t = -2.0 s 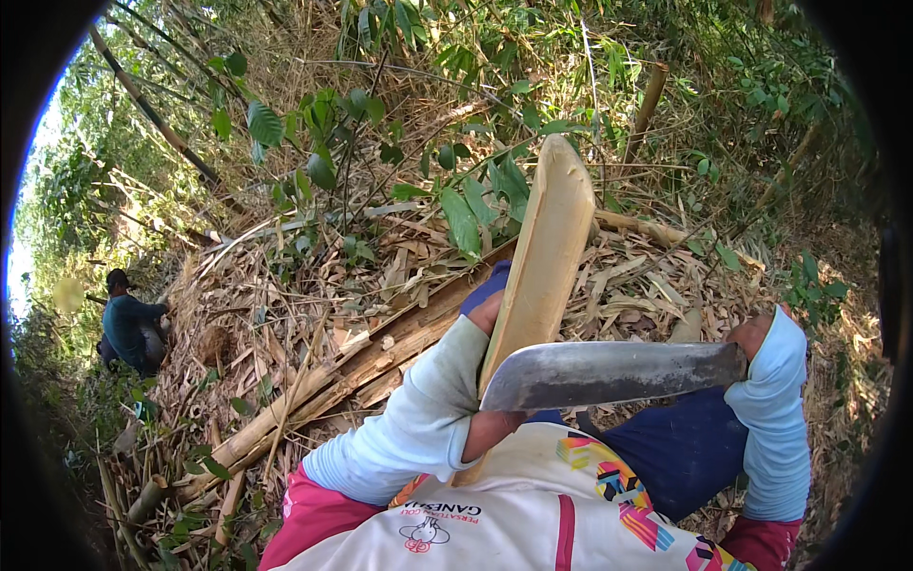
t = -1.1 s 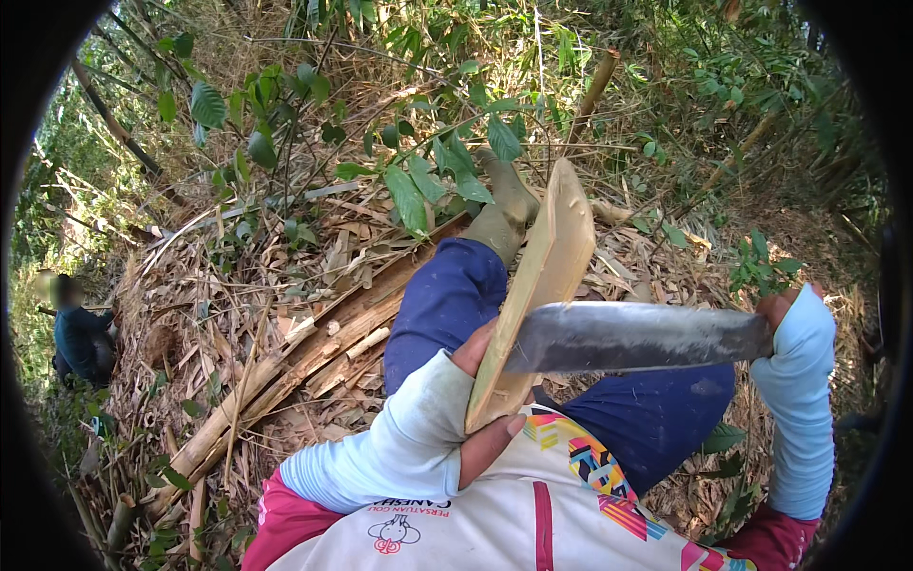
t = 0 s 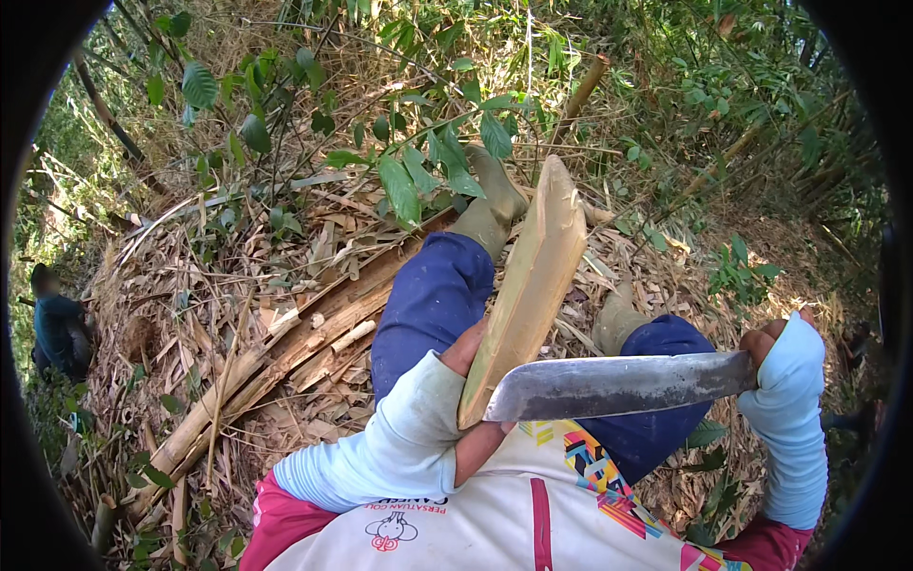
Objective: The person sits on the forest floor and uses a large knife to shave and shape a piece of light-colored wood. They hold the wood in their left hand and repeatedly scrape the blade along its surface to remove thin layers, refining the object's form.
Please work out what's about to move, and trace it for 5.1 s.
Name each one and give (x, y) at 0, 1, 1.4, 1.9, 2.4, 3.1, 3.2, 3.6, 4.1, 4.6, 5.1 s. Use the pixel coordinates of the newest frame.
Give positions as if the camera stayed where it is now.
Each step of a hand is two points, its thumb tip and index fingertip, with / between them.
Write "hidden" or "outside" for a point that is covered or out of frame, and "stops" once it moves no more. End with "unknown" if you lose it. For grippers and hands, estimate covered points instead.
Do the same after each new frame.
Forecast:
carved bamboo scoop: (528, 293) (518, 292) (477, 281) (468, 287) (466, 289) (469, 294) (468, 291) (476, 287) (478, 290) (494, 286) (496, 283)
large knife with wooden handle: (642, 383) (683, 301) (582, 375) (586, 345) (580, 361) (577, 380) (588, 344) (602, 335) (601, 353) (616, 334) (616, 334)
left hand: (511, 419)/(514, 317) (509, 417)/(505, 330) (481, 392)/(474, 321) (476, 415)/(475, 341) (473, 417)/(474, 352) (468, 408)/(468, 348) (469, 420)/(472, 354) (477, 426)/(478, 364) (485, 425)/(481, 360) (485, 431)/(489, 368) (483, 432)/(490, 376)
right hand: (757, 373)/(757, 352) (772, 345)/(777, 320) (702, 376)/(698, 352) (710, 353)/(709, 329) (705, 363)/(701, 338) (705, 363)/(702, 339) (707, 354)/(707, 330) (717, 355)/(719, 335) (724, 353)/(727, 331) (731, 352)/(734, 329) (731, 351)/(731, 326)

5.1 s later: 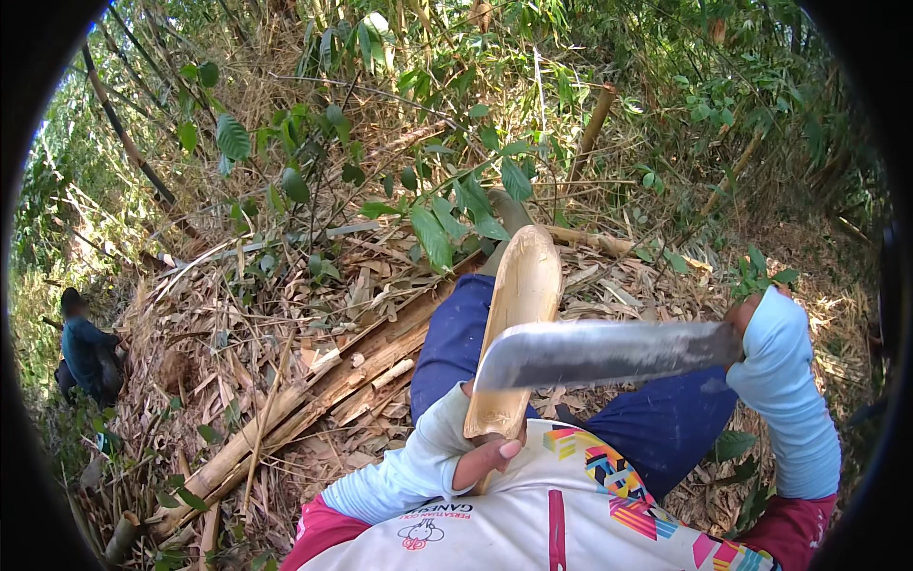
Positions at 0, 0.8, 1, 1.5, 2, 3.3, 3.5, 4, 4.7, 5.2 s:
carved bamboo scoop: (519, 314) (506, 324) (514, 327) (533, 331) (540, 333) (543, 336) (546, 334) (531, 335) (540, 340) (539, 332)
large knife with wooden handle: (631, 351) (651, 367) (641, 390) (657, 366) (660, 369) (670, 368) (674, 361) (670, 356) (765, 196) (667, 365)
left hand: (514, 443)/(518, 393) (512, 442)/(502, 363) (519, 447)/(506, 356) (527, 452)/(522, 368) (534, 454)/(528, 392) (526, 442)/(518, 352) (533, 437)/(522, 352) (530, 439)/(516, 354) stops
right hand: (737, 353)/(734, 330) (754, 364)/(753, 342) (752, 378)/(751, 358) (767, 359)/(768, 338) (772, 360)/(772, 342) (780, 358)/(782, 349) (784, 347)/(787, 332) (779, 361)/(781, 341) (815, 289)/(823, 263) (780, 355)/(780, 338)

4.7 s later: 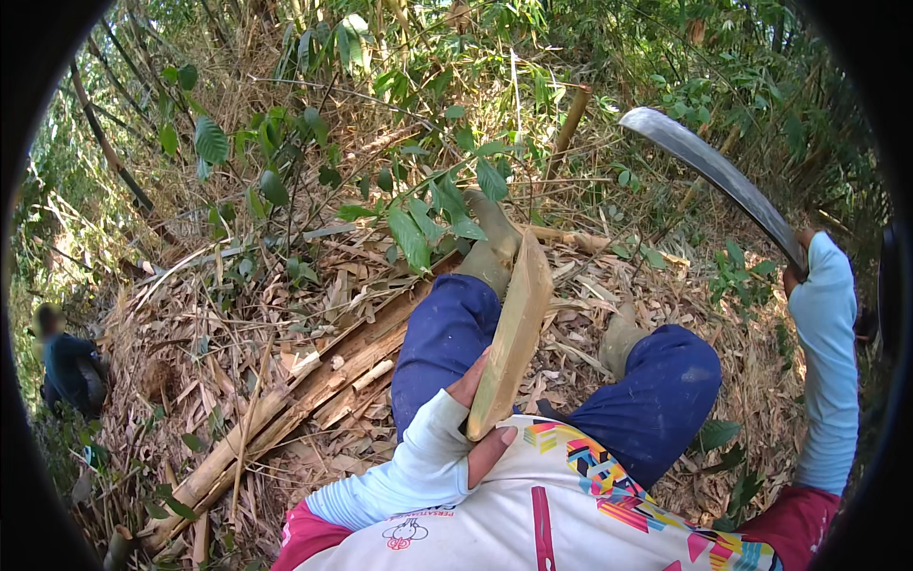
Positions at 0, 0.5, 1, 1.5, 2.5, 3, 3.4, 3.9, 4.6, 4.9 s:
carved bamboo scoop: (514, 334) (512, 326) (432, 304) (339, 327) (398, 246) (418, 236) (423, 234) (425, 242) (480, 292) (499, 288)
large knife with wooden handle: (735, 186) (643, 354) (720, 173) (643, 207) (554, 208) (573, 201) (585, 197) (574, 207) (523, 381) (543, 369)
left hand: (508, 438)/(489, 355) (507, 437)/(489, 348) (450, 359)/(450, 316) (358, 332)/(354, 331) (443, 246)/(432, 221) (472, 243)/(450, 211) (446, 238)/(427, 199) (480, 249)/(417, 196) (504, 358)/(483, 297) (525, 395)/(498, 331)
right hand: (789, 273)/(796, 248) (756, 338)/(755, 321) (753, 272)/(756, 248) (685, 295)/(687, 262) (546, 319)/(561, 308) (557, 321)/(571, 301) (564, 320)/(578, 300) (554, 337)/(572, 315) (616, 350)/(612, 323) (636, 341)/(634, 317)

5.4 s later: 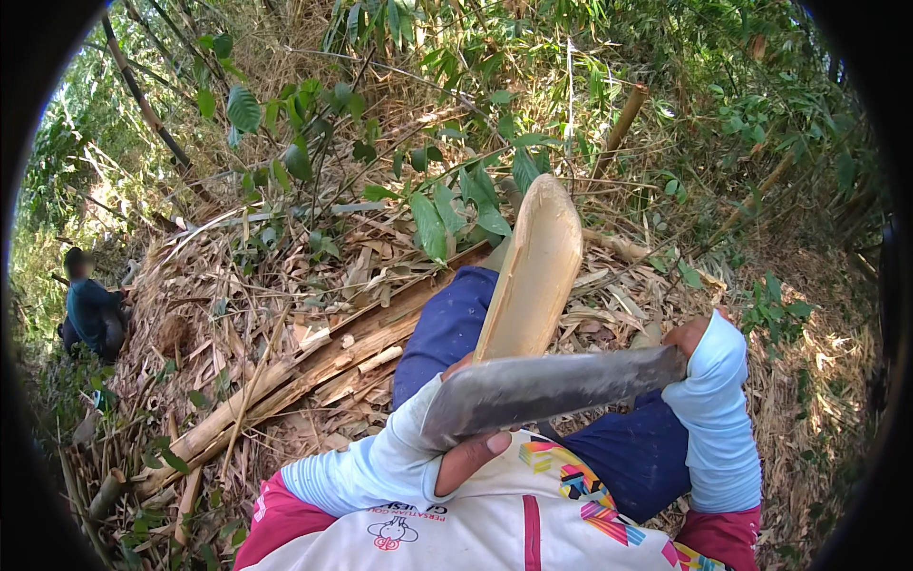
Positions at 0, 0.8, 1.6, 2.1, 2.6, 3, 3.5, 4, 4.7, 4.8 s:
carved bamboo scoop: (524, 307) (545, 308) (512, 314) (499, 318) (446, 309) (367, 304) (358, 255) (323, 232) (365, 217) (361, 216)
large knife with wooden handle: (573, 385) (608, 374) (658, 333) (632, 353) (682, 201) (617, 281) (485, 364) (451, 347) (451, 327) (448, 328)
left hand: (501, 442)/(508, 366) (517, 438)/(529, 365) (498, 435)/(508, 381) (482, 447)/(496, 397) (436, 380)/(475, 284) (337, 256)/(413, 192) (243, 323)/(408, 198) (225, 424)/(358, 164) (322, 334)/(361, 223) (322, 331)/(359, 224)
right hand: (668, 368)/(671, 344) (706, 363)/(706, 342) (719, 368)/(729, 339) (721, 368)/(726, 348) (658, 347)/(671, 317) (601, 425)/(623, 345) (551, 465)/(563, 410) (523, 464)/(528, 408) (516, 452)/(520, 383) (517, 450)/(520, 383)

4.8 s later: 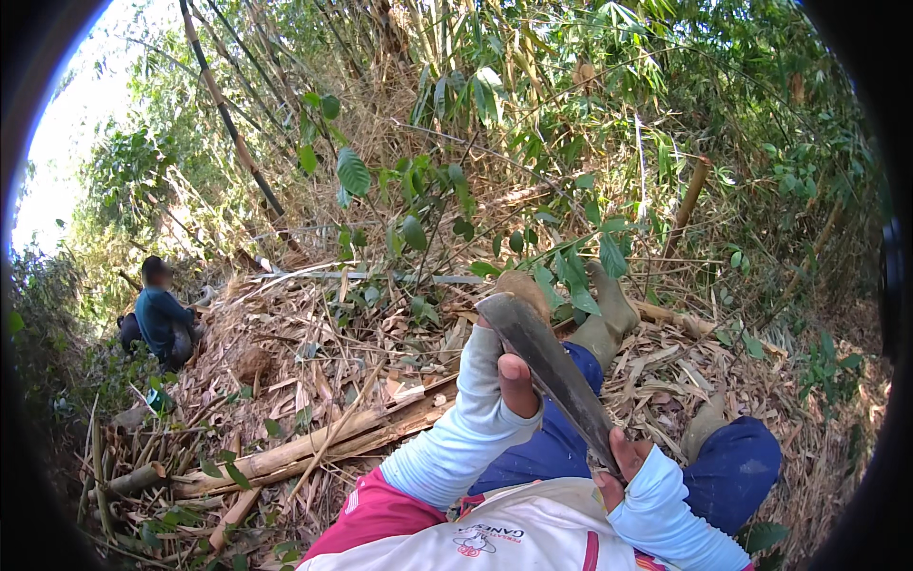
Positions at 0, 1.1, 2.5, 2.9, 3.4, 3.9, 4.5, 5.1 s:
carved bamboo scoop: (525, 291) (552, 401) (590, 370) (595, 384) (601, 373) hidden hidden (481, 407)
large knife with wooden handle: (562, 383) (626, 401) (601, 421) (600, 430) (604, 420) (617, 401) (558, 369) (508, 357)
left hand: (504, 368)/(510, 296) (553, 384)/(577, 335) (582, 440)/(593, 393) (583, 457)/(592, 401) (594, 438)/(601, 392) (596, 410)/(591, 379) (531, 383)/(537, 343) (468, 337)/(482, 344)
right hand: (604, 486)/(617, 423) (685, 476)/(689, 430) (670, 485)/(667, 440) (674, 485)/(670, 446) (672, 487)/(671, 441) (663, 469)/(660, 421) (613, 419)/(598, 370) (568, 392)/(547, 351)

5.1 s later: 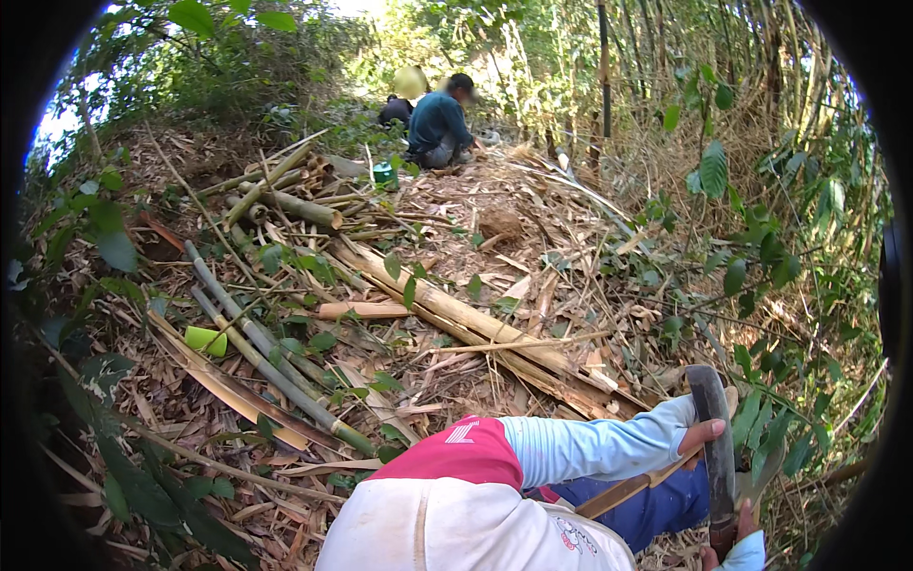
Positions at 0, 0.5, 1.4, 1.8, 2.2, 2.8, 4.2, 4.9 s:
carved bamboo scoop: (668, 468) (634, 421) (601, 438) (592, 446) (626, 440) hidden (719, 465) (715, 471)
large knife with wooden handle: (719, 457) (691, 411) (679, 397) (681, 399) (683, 391) hidden (732, 488) (731, 500)
left hand: (725, 418)/(716, 426) (691, 369)/(690, 347) (689, 372)/(681, 372) (690, 384)/(686, 375) (697, 390)/(692, 381) (710, 407)/(698, 398) (746, 445)/(740, 439) (751, 441)/(746, 437)
right hand: (707, 521)/(735, 481) (689, 461)/(704, 421) (669, 424)/(676, 390) (670, 422)/(676, 391) stops

